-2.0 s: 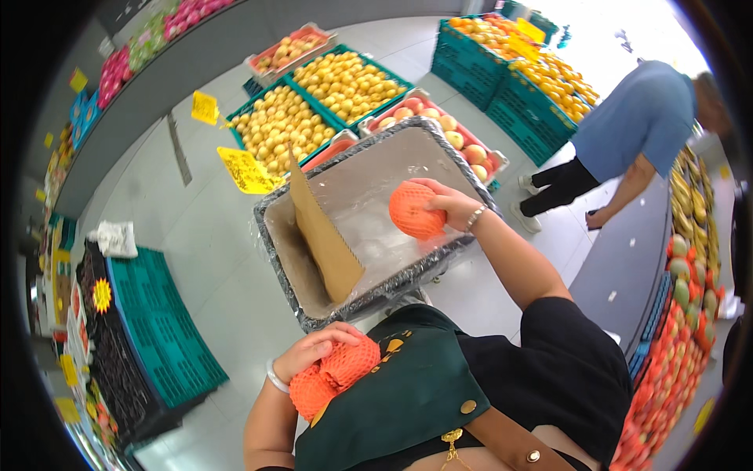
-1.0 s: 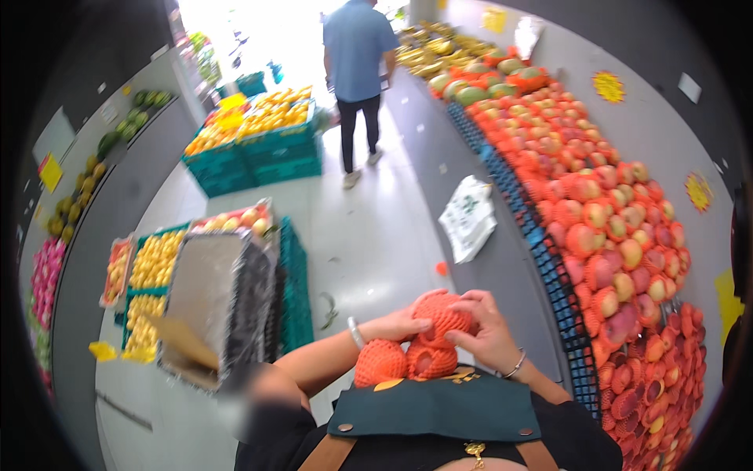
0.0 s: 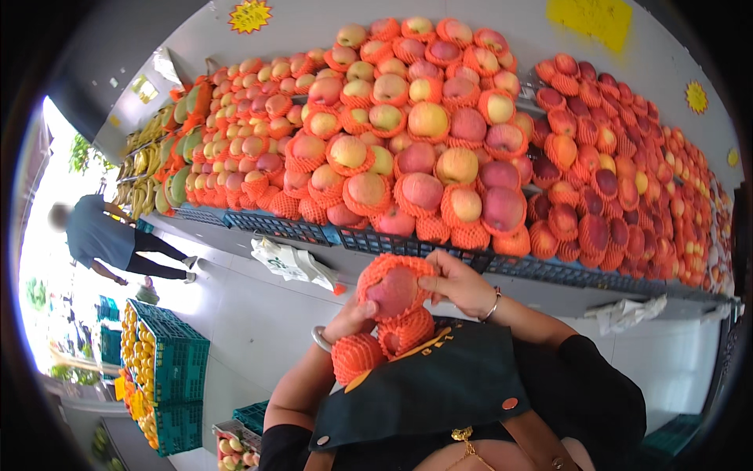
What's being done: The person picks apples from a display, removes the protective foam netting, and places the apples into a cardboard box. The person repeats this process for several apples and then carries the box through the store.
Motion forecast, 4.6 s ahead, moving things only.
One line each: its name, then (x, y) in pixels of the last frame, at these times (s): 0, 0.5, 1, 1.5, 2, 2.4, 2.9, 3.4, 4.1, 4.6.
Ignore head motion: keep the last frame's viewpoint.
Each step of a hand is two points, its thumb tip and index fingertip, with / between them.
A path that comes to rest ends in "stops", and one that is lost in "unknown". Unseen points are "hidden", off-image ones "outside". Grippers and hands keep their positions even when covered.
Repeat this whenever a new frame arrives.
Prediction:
red apple in orange foam net: (394, 286) (364, 291) (360, 264) (366, 239) (387, 158) stops
red apple in orange foam net: (377, 372) (359, 337) (363, 311) (376, 297) (375, 300) (374, 298) (354, 271) (371, 289) (371, 274) (345, 255)
yellowish apple in orange foam net: (336, 391) (306, 341) (313, 325) (331, 328) (332, 333) (336, 334) (339, 325) (341, 327) stops
right hand: (422, 282)/(427, 272) (378, 283)/(383, 268) (380, 275)/(359, 246) (379, 267)/(363, 214) (389, 173)/(392, 133) (385, 184)/(383, 138) (358, 288)/(341, 248) (375, 284)/(372, 270) (374, 250)/(375, 242) (364, 236)/(363, 227)

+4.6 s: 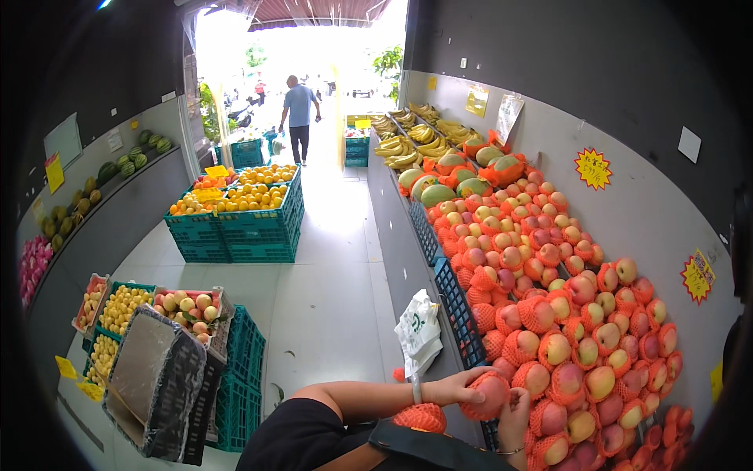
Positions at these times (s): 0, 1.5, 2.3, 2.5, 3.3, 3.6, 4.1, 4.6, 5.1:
red apple in orange foam net: (484, 394) (492, 378) (500, 379) (500, 396) (513, 427) (539, 408) (580, 403) (577, 401) (581, 405)
yellowish apple in orange foam net: (420, 420) (421, 418) (427, 419) (428, 419) (449, 424) (465, 429) (461, 433) (445, 430) (436, 425)
left hand: (483, 396)/(502, 372) (489, 390)/(493, 355) (498, 393)/(503, 355) (491, 410)/(507, 376) (514, 404)/(516, 417) (519, 420)/(538, 391) (510, 432)/(536, 419) (498, 421)/(513, 418) (497, 403)/(507, 405)
right hand: (502, 398)/(507, 393) (510, 394)/(512, 393) (491, 399)/(513, 383) (482, 414)/(513, 387) (508, 441)/(535, 410) (523, 435)/(544, 416) (564, 414)/(593, 398) (561, 418)/(588, 398) (561, 422)/(600, 391)

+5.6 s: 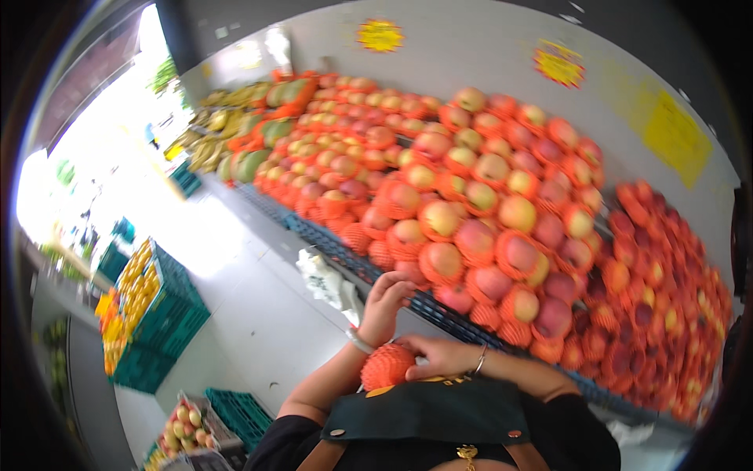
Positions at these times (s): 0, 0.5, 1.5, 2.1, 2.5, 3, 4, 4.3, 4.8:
yellowish apple in orange foam net: (387, 367) (385, 314) (404, 341) (391, 318) (366, 305) (365, 300) (478, 290) (563, 281) (547, 279)
left hand: (401, 285)/(405, 276) (378, 314)/(380, 295) (408, 346)/(402, 314) (387, 321)/(378, 293) (365, 313)/(351, 284) (365, 315)/(346, 282) (480, 328)/(459, 271) (507, 350)/(526, 313) (497, 334)/(506, 309)
right hand: (408, 372)/(401, 343) (389, 337)/(386, 294) (400, 331)/(403, 324) (406, 305)/(411, 302) (397, 310)/(399, 302) (400, 304)/(402, 287) (488, 314)/(490, 289) (553, 301)/(581, 264) (541, 301)/(555, 259)

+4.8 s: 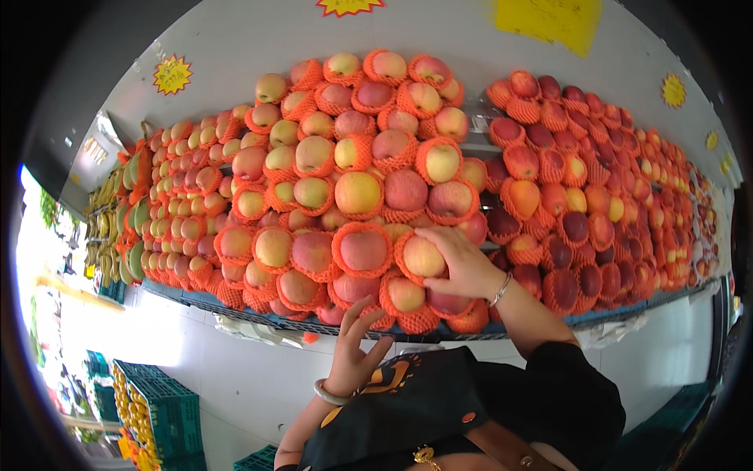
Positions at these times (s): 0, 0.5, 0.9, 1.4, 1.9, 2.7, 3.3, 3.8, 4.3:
left hand: (389, 342)/(384, 314) (333, 392)/(315, 374) outside outside outside outside outside outside outside
right hand: (429, 281)/(422, 229) (407, 280)/(405, 235) (262, 454)/(238, 439) outside outside outside outside outside outside

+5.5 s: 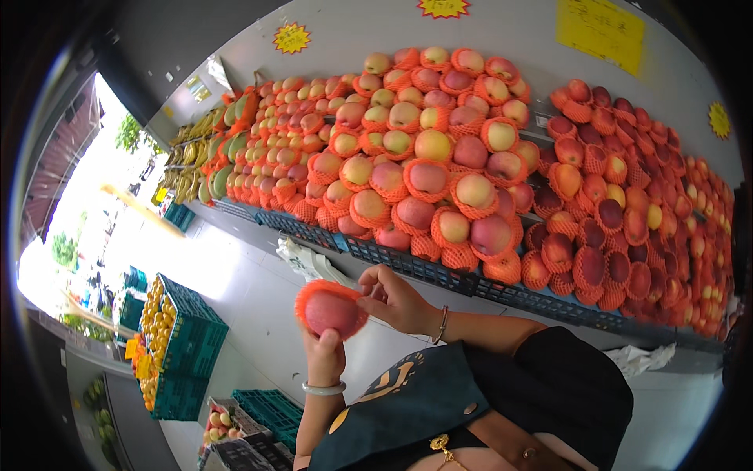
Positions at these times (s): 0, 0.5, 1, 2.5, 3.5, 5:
deep pink apple in orange foam net: (331, 311) (315, 324) (285, 360) (327, 155) hidden hidden
black crate lined with plastic and cardboard: (245, 456) (245, 456) (245, 456) (245, 456) (245, 456) outside
left hand: (331, 330)/(314, 291) (304, 344)/(313, 303) (276, 383)/(285, 339) (320, 273)/(307, 253) (298, 436)/(297, 429) outside
right hand: (359, 306)/(366, 293) (347, 332)/(352, 315) (318, 353)/(324, 338) (336, 177)/(327, 142) (307, 170)/(296, 151) (221, 452)/(226, 450)

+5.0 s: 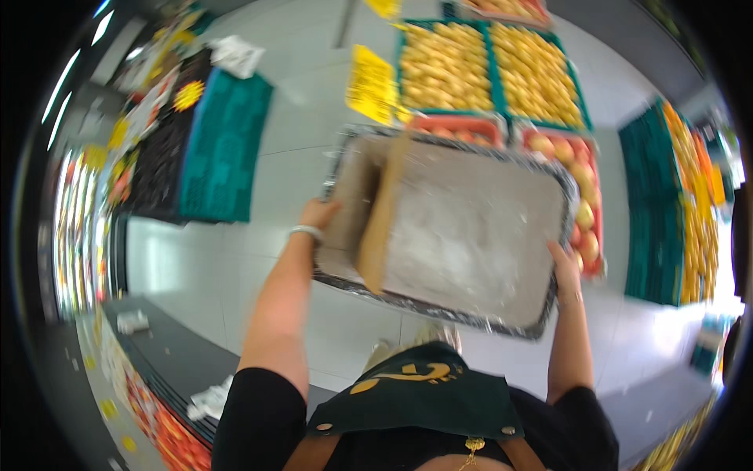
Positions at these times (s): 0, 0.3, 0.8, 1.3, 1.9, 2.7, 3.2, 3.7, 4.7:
black crate lined with plastic and cardboard: (441, 230) (433, 238) (357, 278) (201, 289) (128, 279) (116, 279) (106, 275) (102, 266) (95, 245)
left hand: (341, 202)/(331, 210) (363, 198)/(349, 206) (325, 245)/(329, 244) (215, 280)/(229, 280) (151, 332)/(159, 332) (136, 327)/(143, 329) unknown
right hand: (551, 244)/(551, 239) (559, 245)/(554, 237) (531, 287)/(537, 276) (302, 242)/(309, 234) (161, 235)/(166, 232) (133, 251)/(137, 250) (117, 257)/(121, 256) (114, 245)/(117, 245) (106, 226)/(108, 226)

